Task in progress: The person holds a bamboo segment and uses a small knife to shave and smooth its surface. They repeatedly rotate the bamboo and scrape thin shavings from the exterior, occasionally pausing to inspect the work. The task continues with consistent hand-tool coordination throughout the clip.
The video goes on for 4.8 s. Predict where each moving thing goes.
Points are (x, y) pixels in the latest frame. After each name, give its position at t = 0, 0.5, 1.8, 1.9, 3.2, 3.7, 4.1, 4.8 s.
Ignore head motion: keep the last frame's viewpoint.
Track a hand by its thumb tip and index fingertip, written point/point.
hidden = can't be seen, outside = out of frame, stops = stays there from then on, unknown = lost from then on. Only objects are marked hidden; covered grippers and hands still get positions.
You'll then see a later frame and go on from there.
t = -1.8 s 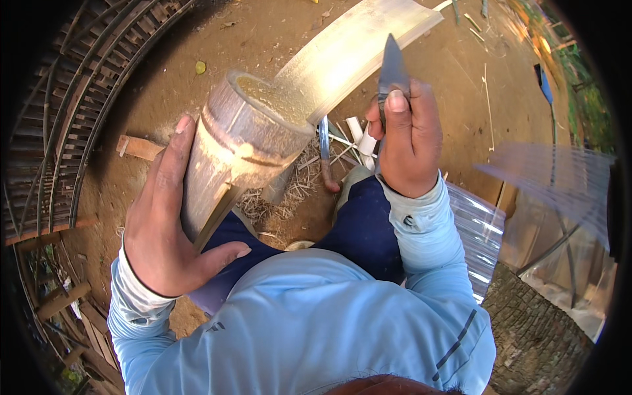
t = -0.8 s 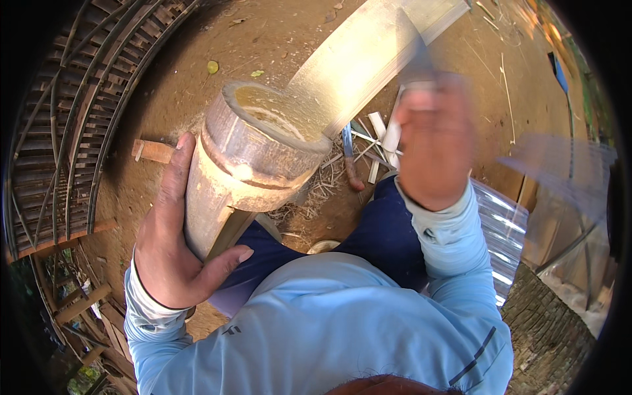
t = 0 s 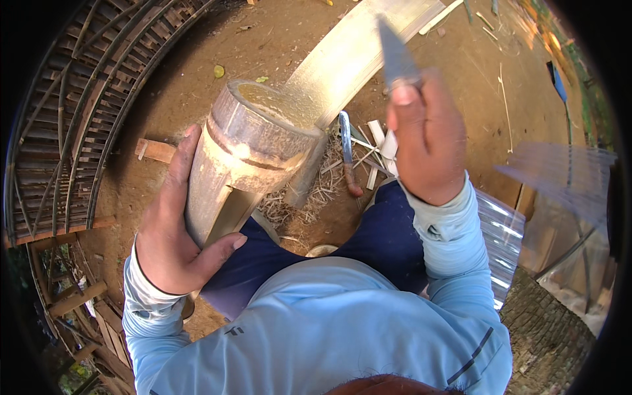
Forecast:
carved bamboo segment: (262, 136) (260, 140) (277, 149) (277, 149) (279, 158) stops
small carving knife: (401, 69) (400, 53) (409, 69) (405, 75) (372, 124) (363, 129) (361, 134) (432, 105)
left hand: (229, 235)/(192, 129) (225, 232)/(188, 126) (212, 233)/(201, 129) (208, 240)/(199, 140) (206, 250)/(201, 149) stops
right hand: (390, 90)/(396, 101) (391, 72)/(401, 76) (398, 90)/(408, 97) (397, 94)/(407, 102) (382, 131)/(392, 135) (369, 138)/(381, 136) (361, 146)/(369, 144) (408, 123)/(395, 124)

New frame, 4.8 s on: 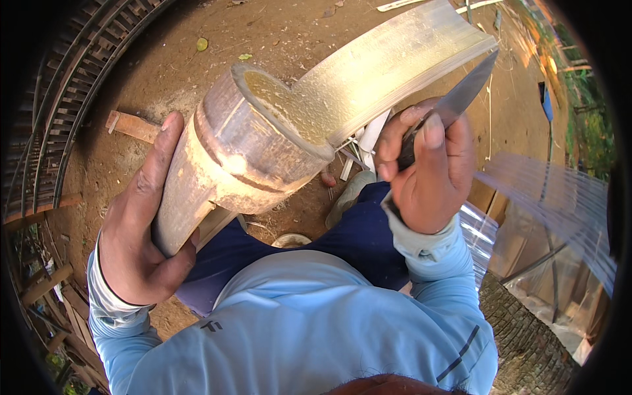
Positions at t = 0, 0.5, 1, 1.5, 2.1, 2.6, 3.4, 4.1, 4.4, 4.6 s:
carved bamboo segment: (260, 143) (246, 142) (251, 146) (252, 148) (254, 149) (256, 147) (244, 152) (251, 155) (254, 149) (254, 148)
small carving knife: (446, 109) (445, 91) (424, 87) (403, 99) (400, 105) (418, 84) (383, 101) (400, 84) (392, 93) (381, 99)
left hand: (167, 248)/(166, 128) (169, 236)/(169, 124) (169, 239)/(170, 121) (166, 245)/(168, 128) (173, 244)/(173, 126) (167, 244)/(170, 129) (161, 246)/(160, 136) (171, 251)/(172, 142) (170, 247)/(170, 135) (170, 246)/(173, 135)
right hand: (419, 123)/(400, 121) (430, 106)/(416, 97) (411, 103)/(418, 103) (386, 120)/(399, 125) (392, 117)/(402, 126) (401, 102)/(411, 110) (370, 119)/(382, 130) (390, 109)/(395, 123) (370, 123)/(378, 129) (362, 128)/(376, 134)

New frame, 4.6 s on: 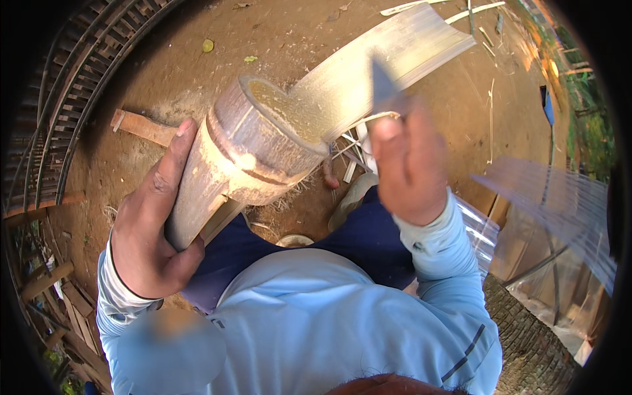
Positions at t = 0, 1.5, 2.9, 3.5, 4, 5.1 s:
carved bamboo segment: (265, 143) (253, 137) (241, 140) (243, 144) (229, 139) (237, 141)
small carving knife: (387, 99) (411, 136) (396, 97) (405, 91) (371, 102) (368, 99)
left hand: (178, 238)/(187, 127) (174, 223)/(182, 127) (211, 242)/(164, 124) (206, 236)/(169, 132) (199, 230)/(159, 132) (206, 234)/(168, 137)
right hand: (369, 126)/(382, 132) (354, 147)/(359, 145) (397, 113)/(392, 95) (398, 109)/(406, 98) (370, 121)/(378, 123) (371, 115)/(382, 122)

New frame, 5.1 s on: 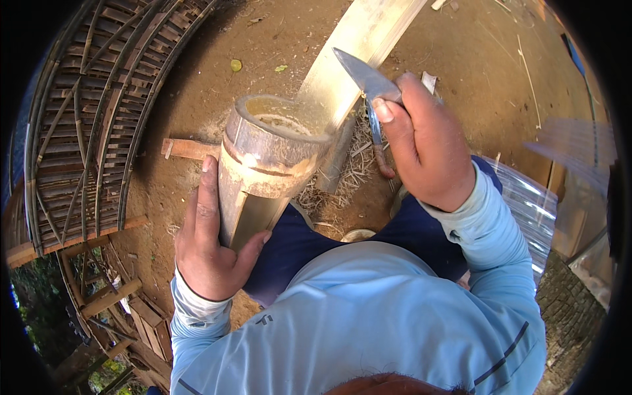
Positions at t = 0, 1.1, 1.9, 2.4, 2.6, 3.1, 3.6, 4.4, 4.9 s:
carved bamboo segment: (273, 150) (276, 147) (272, 147) (275, 148) (273, 148) (280, 143) (282, 144) (269, 144) (254, 137)
small carving knife: (377, 86) (358, 110) (357, 110) (345, 122) (386, 87) (364, 138) (370, 134) (432, 86) (427, 94)
left hand: (260, 236)/(208, 158) (256, 232)/(207, 157) (253, 231)/(205, 156) (255, 232)/(206, 157) (255, 232)/(205, 157) (261, 237)/(210, 160) (263, 235)/(214, 159) (254, 230)/(202, 153) (243, 230)/(209, 145)
right hand: (382, 100)/(398, 104) (368, 117)/(383, 122) (360, 133)/(376, 131) (353, 140)/(367, 145) (369, 123)/(368, 121) (346, 152)/(341, 132) (349, 143)/(353, 134) (421, 103)/(433, 78) (418, 102)/(412, 78)

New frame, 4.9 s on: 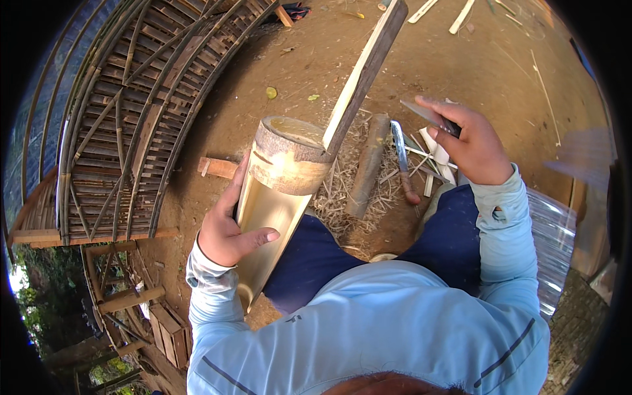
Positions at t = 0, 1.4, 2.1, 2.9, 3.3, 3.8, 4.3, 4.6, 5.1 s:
carved bamboo segment: (290, 158) (282, 156) (308, 176) (368, 183) (378, 191) (357, 176) (341, 172) (347, 170) (361, 163)
small carving knife: (437, 119) (433, 122) (449, 123) (488, 118) (471, 72) (451, 35) hidden hidden hidden
left hand: (276, 237)/(251, 163) (245, 206)/(280, 185) (270, 233)/(277, 192) (300, 284)/(326, 201) (316, 251)/(350, 223) (316, 200)/(351, 202) (311, 200)/(341, 200) (312, 201)/(344, 195) (318, 199)/(349, 191)
right hand: (430, 127)/(424, 106) (416, 126)/(420, 122) (423, 131)/(414, 119) (448, 120)/(430, 97) (466, 102)/(439, 87) (418, 52)/(410, 45) (378, 44)/(367, 51) (390, 47)/(375, 53) (408, 42)/(398, 39)

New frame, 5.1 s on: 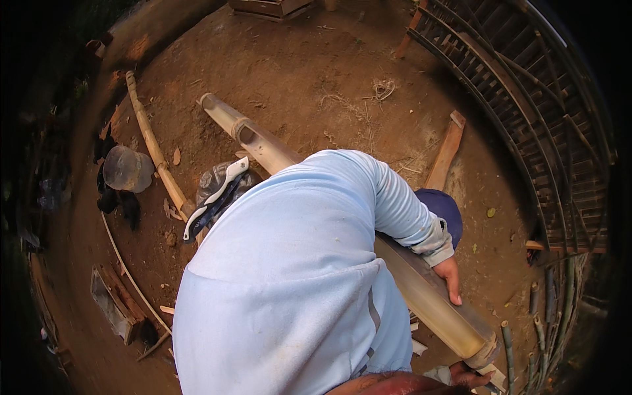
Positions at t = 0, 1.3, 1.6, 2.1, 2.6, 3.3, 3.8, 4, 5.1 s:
carved bamboo segment: (449, 321) (486, 327) (495, 315) (488, 295) (480, 290) (502, 270) (510, 283) (509, 287) (514, 320)
small carving knife: hidden (500, 369) (502, 360) hidden hidden hidden (456, 317) (472, 342) (514, 347)
left hand: (456, 307)/(446, 321) (498, 295)/(461, 327) (498, 270)/(465, 315) (510, 261)/(474, 306) (511, 253)/(473, 298) (513, 246)/(482, 280) (530, 273)/(522, 285) (526, 282)/(521, 289) (512, 319)/(522, 316)
right hand: (494, 373)/(495, 361) (507, 358)/(506, 346) (508, 355)/(510, 334) (315, 295)/(316, 289) (310, 282)/(313, 279) (330, 270)/(333, 269) (447, 319)/(453, 321) (464, 340)/(468, 341) (512, 353)/(508, 350)

